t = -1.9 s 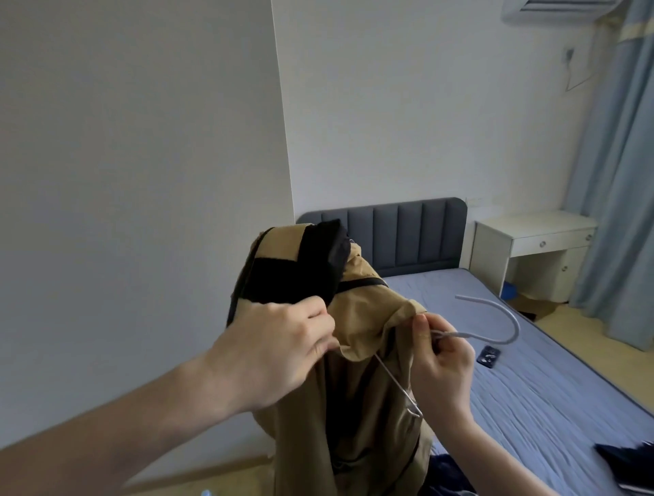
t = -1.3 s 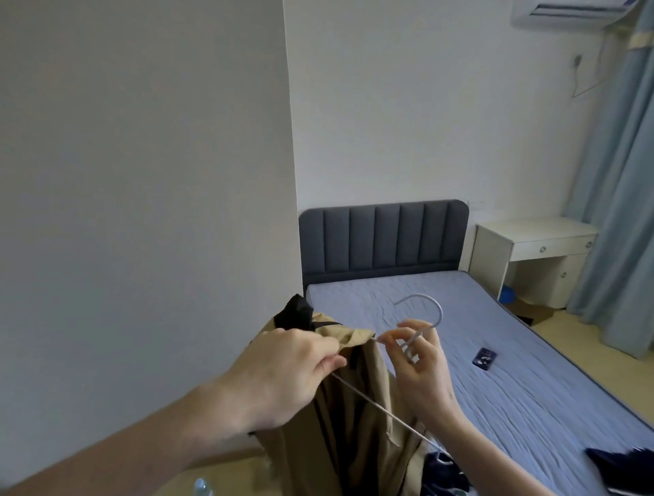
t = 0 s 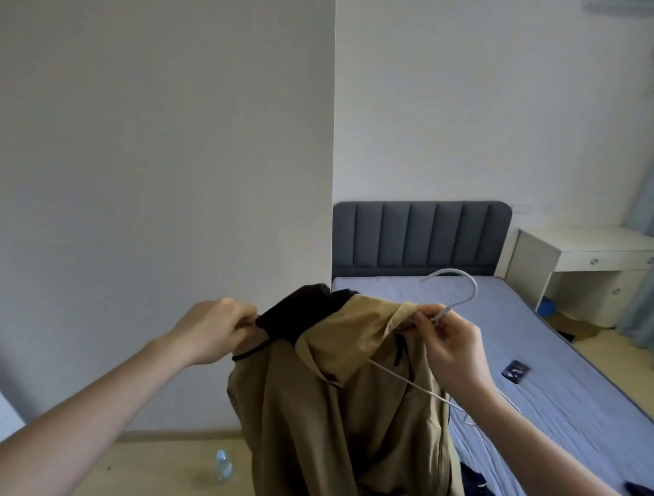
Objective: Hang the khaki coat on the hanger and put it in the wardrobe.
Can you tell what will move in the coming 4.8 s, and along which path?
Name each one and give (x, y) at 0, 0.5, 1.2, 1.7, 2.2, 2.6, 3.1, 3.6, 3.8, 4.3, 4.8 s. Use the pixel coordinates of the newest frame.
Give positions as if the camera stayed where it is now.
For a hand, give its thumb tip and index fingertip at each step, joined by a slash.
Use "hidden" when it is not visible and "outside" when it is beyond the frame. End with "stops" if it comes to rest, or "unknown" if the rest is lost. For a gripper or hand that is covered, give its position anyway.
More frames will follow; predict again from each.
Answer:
khaki coat with black shoulders: (342, 399) (340, 389) (330, 393) (294, 388) (273, 389) (312, 372) (323, 368) (282, 399) (255, 430) outside outside
white wire hanger: (427, 325) (444, 310) (428, 307) (417, 284) (336, 296) (299, 264) (320, 250) (280, 280) (240, 317) (41, 410) outside
left hand: (253, 327)/(236, 332) (308, 397)/(284, 403) (343, 295)/(331, 295) (321, 276)/(322, 279) (245, 286)/(237, 286) (226, 281)/(213, 293) (241, 273)/(227, 287) (198, 308)/(182, 321) (186, 345)/(169, 367) outside outside
right hand: (417, 315)/(409, 317) (434, 298)/(426, 294) (435, 315)/(436, 302) (379, 422)/(409, 418) (415, 342)/(410, 343) (403, 260)/(398, 267) (358, 339)/(350, 325) (345, 318)/(363, 336) (312, 342)/(331, 359) (168, 409)/(179, 425) outside

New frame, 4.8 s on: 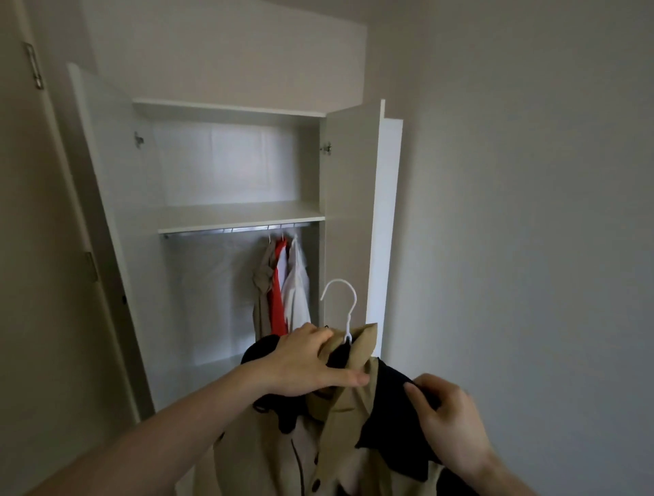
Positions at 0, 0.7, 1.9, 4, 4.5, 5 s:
khaki coat with black shoulders: (332, 424) (290, 334) (252, 288) (241, 275) (250, 281) (258, 288)
white wire hanger: (347, 337) (298, 273) (257, 245) hidden hidden hidden
left hand: (363, 379)/(342, 355) (290, 274)/(295, 279) (256, 253)/(256, 253) unknown
right hand: (407, 388)/(409, 408) (326, 306)/(328, 319) (264, 269)/(260, 273) (256, 247)/(252, 248) unknown

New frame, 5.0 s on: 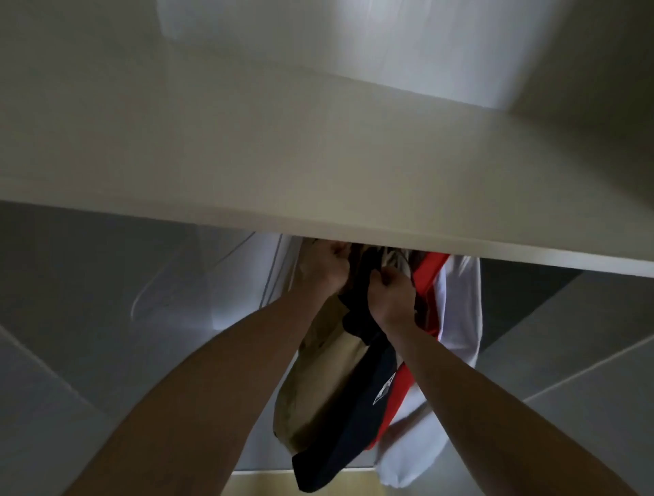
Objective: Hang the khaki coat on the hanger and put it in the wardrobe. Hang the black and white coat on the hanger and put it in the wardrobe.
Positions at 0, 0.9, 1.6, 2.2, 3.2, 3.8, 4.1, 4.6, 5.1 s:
khaki coat with black shoulders: (337, 373) (332, 358) (332, 360) (323, 355) (325, 348) (325, 348) (325, 348) hidden hidden
white wire hanger: hidden (251, 275) (251, 275) (277, 334) hidden hidden hidden hidden hidden
left hand: (338, 255)/(341, 264) (285, 296)/(279, 271) (291, 295)/(295, 297) (271, 385)/(273, 389) outside unknown
right hand: (378, 274)/(375, 289) (366, 283)/(369, 276) (363, 300)/(370, 289) (367, 335)/(369, 311) outside unknown

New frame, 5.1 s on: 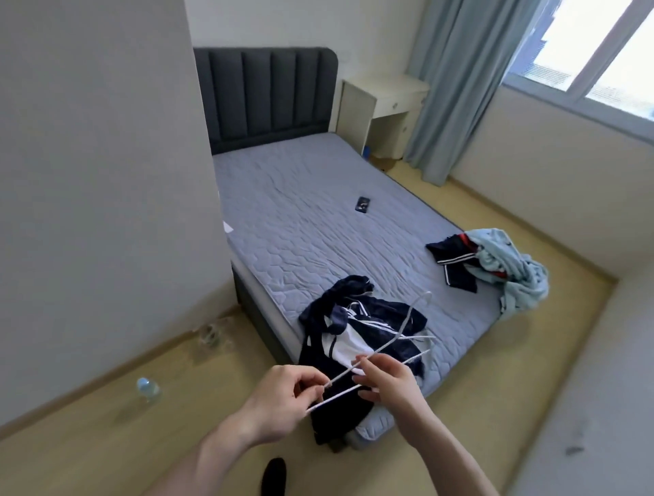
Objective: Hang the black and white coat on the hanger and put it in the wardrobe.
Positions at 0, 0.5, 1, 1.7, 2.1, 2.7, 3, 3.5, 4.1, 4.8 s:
white wire hanger: (388, 353) (414, 316) (420, 271) (396, 285) (408, 271) (409, 234) (420, 205) (435, 211) (452, 207) (443, 210)
black and white zip coat: (358, 346) (358, 346) (358, 346) (366, 345) (373, 310) (390, 284) (406, 285) (432, 289) (440, 282) (452, 288)
left hand: (323, 388)/(331, 392) (329, 323)/(329, 326) (342, 309)/(341, 310) (353, 319)/(345, 316) (357, 287)/(355, 284) (402, 209)/(403, 211) (384, 232)/(365, 226) (410, 252)/(414, 269) (439, 239)/(450, 254) (469, 252)/(473, 267)
right hand: (362, 362)/(356, 366) (419, 329)/(412, 329) (426, 284)/(418, 284) (410, 298)/(402, 296) (412, 283)/(409, 280) (403, 250)/(399, 251) (422, 225)/(415, 234) (445, 231)/(433, 245) (464, 231)/(460, 240) (437, 226)/(451, 233)

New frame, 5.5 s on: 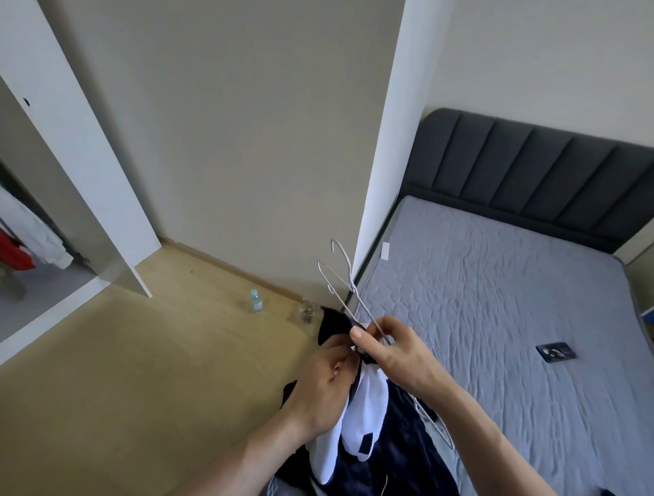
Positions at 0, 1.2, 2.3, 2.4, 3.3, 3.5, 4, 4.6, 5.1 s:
white wire hanger: (355, 302) (386, 279) (383, 309) (378, 312) (389, 313) (393, 309) (391, 250) (384, 247) (336, 225)
black and white zip coat: (353, 419) (351, 396) (269, 352) (271, 351) (331, 353) (320, 341) (297, 328) (294, 321) (318, 321)
left hand: (352, 347)/(374, 348) (324, 354)/(319, 368) (261, 263)/(256, 275) (267, 261)/(263, 273) (369, 292)/(372, 275) (345, 261)/(315, 264) (328, 212)/(286, 213) (318, 216)/(275, 213) (279, 221)/(239, 225)
right hand: (350, 330)/(366, 343) (394, 311)/(387, 324) (422, 313)/(419, 339) (413, 315)/(411, 341) (408, 318)/(413, 351) (415, 320)/(404, 344) (394, 345)/(390, 363) (354, 316)/(353, 332) (431, 299)/(431, 303)

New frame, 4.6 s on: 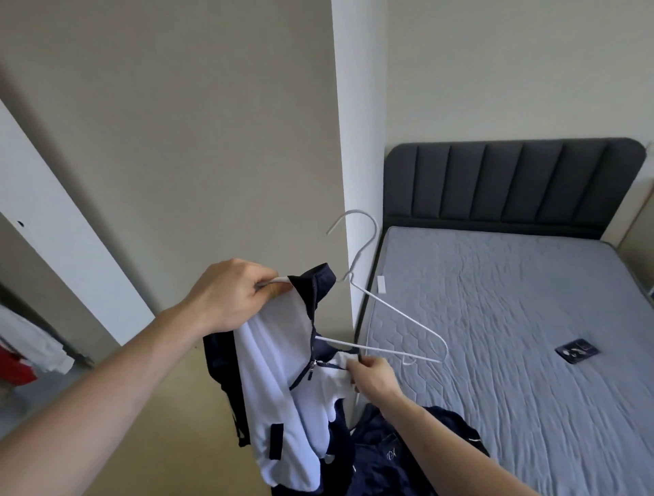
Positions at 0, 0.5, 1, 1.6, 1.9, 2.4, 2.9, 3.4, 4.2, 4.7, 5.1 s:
white wire hanger: (353, 295) (309, 282) (303, 279) (276, 277) (283, 271) (312, 277) (316, 268) (289, 272) (322, 255) (309, 263) (301, 260)
black and white zip coat: (286, 384) (309, 379) (302, 387) (293, 385) (291, 391) (312, 378) (310, 374) (298, 378) (280, 386) (260, 400) (259, 394)
left hand: (286, 280)/(247, 285) (254, 291)/(219, 302) (247, 294)/(204, 305) (221, 298)/(182, 318) (229, 294)/(232, 313) (254, 291)/(228, 311) (254, 286)/(221, 304) (231, 290)/(195, 305) (265, 273)/(250, 303) (253, 281)/(216, 300) (243, 275)/(205, 293)
right hand: (349, 363)/(351, 380) (415, 331)/(413, 337) (412, 332)/(418, 331) (413, 318)/(400, 327) (414, 318)/(397, 311) (434, 329)/(422, 316) (433, 310)/(425, 295) (418, 304)/(415, 293) (336, 374)/(342, 371) (298, 349)/(291, 366) (287, 369)/(287, 384)

